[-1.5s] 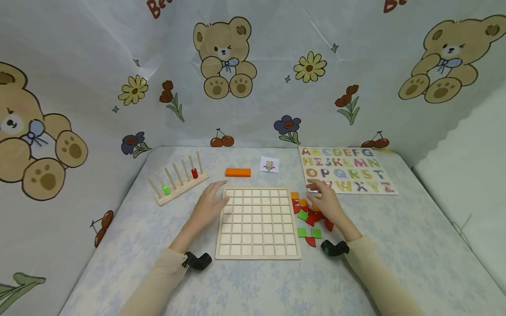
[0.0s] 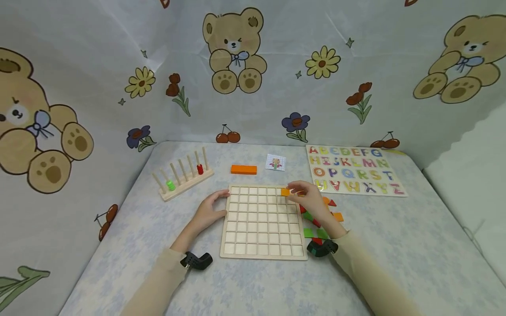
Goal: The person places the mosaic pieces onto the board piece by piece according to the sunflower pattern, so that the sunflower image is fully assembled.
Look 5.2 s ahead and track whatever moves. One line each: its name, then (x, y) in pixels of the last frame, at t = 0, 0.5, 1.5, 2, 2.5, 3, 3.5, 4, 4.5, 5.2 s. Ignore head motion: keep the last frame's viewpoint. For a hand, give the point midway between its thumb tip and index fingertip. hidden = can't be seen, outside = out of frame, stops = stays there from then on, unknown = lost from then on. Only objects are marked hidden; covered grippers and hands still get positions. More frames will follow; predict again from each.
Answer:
orange square tile: (285, 192) (262, 198) stops
red triangle tile: (332, 203) (332, 203) (332, 203) (332, 202) (332, 201) (289, 195) (272, 200) stops
right hand: (291, 191) (267, 196) (284, 185) (334, 197) (337, 197) (293, 192) (274, 197) (273, 197) (290, 196) (304, 197)

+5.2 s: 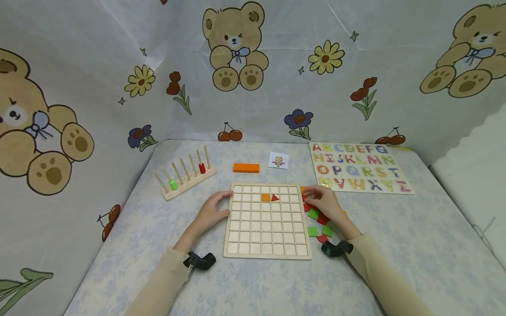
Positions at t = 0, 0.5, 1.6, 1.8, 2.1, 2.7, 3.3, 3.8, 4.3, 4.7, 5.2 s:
red triangle tile: (305, 198) (305, 197) (305, 195) (287, 195) (257, 196) stops
orange square tile: (304, 189) (304, 189) (304, 189) (304, 189) (304, 189) (304, 189) (304, 189) (303, 189) (306, 187) (272, 196) (256, 205)
right hand: (308, 196) (306, 196) (309, 193) (292, 194) (262, 194) (258, 196) (268, 190) (307, 186) (308, 185) (275, 195) (257, 206)

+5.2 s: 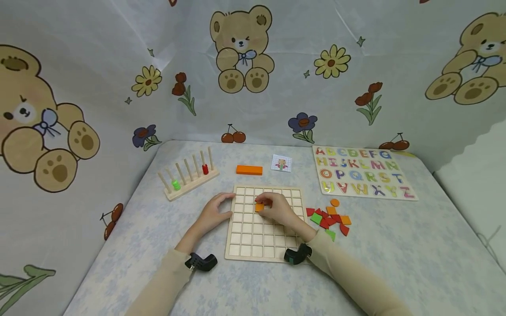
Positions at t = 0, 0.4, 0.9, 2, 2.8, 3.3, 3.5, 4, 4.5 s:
orange round tile: (334, 203) (334, 203) hidden (299, 201) (268, 207) stops
right hand: (260, 208) (263, 206) (316, 197) (301, 196) (268, 205) (296, 200) (318, 202) (333, 205) (335, 205)

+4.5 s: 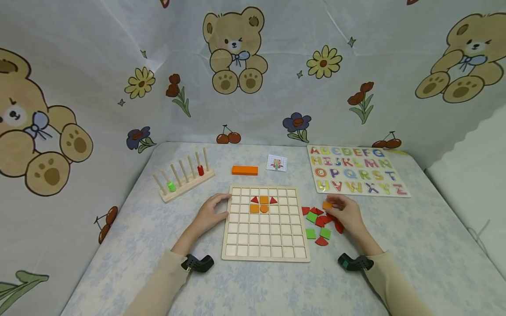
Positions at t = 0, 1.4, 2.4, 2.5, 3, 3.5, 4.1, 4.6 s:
orange square tile: (327, 205) (274, 209) stops
red triangle tile: (314, 210) (314, 210) (314, 210) (314, 210) (314, 210) (313, 208) (314, 206) (276, 214)
right hand: (330, 203) (278, 209) (299, 204) (310, 204) (319, 206) (318, 206) (319, 205) (280, 214)

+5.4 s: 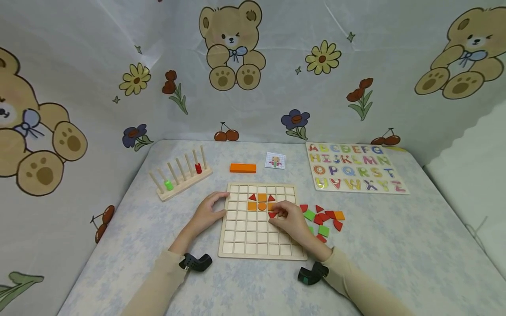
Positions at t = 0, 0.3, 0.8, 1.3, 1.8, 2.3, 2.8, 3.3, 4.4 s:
orange square tile: (339, 215) (339, 215) (339, 215) (339, 215) (310, 209) (262, 215) stops
red triangle tile: (319, 209) (319, 209) (319, 209) (319, 209) hidden hidden hidden (319, 208) (286, 205)
right hand: (273, 216) (273, 217) (320, 210) (343, 214) (316, 210) (265, 215) (270, 213) (317, 205) (288, 204)

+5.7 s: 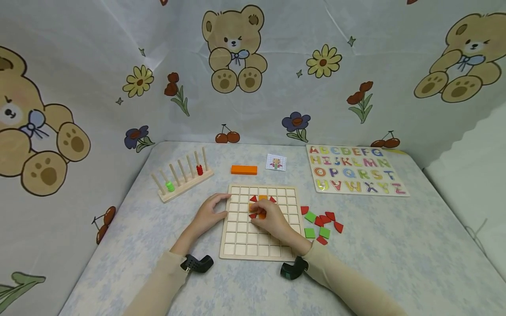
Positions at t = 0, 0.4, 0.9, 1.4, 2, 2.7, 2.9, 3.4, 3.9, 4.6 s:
green square tile: (310, 217) (310, 217) (311, 215) (308, 213) (264, 227) stops
green square tile: (309, 233) (309, 233) (309, 233) (309, 233) (309, 233) (310, 231) (311, 231) (310, 232) (290, 232) (263, 238)
right hand: (253, 217) (263, 212) (311, 213) (309, 213) (265, 228) (284, 224) (305, 227) (312, 228) (292, 226) (263, 236)

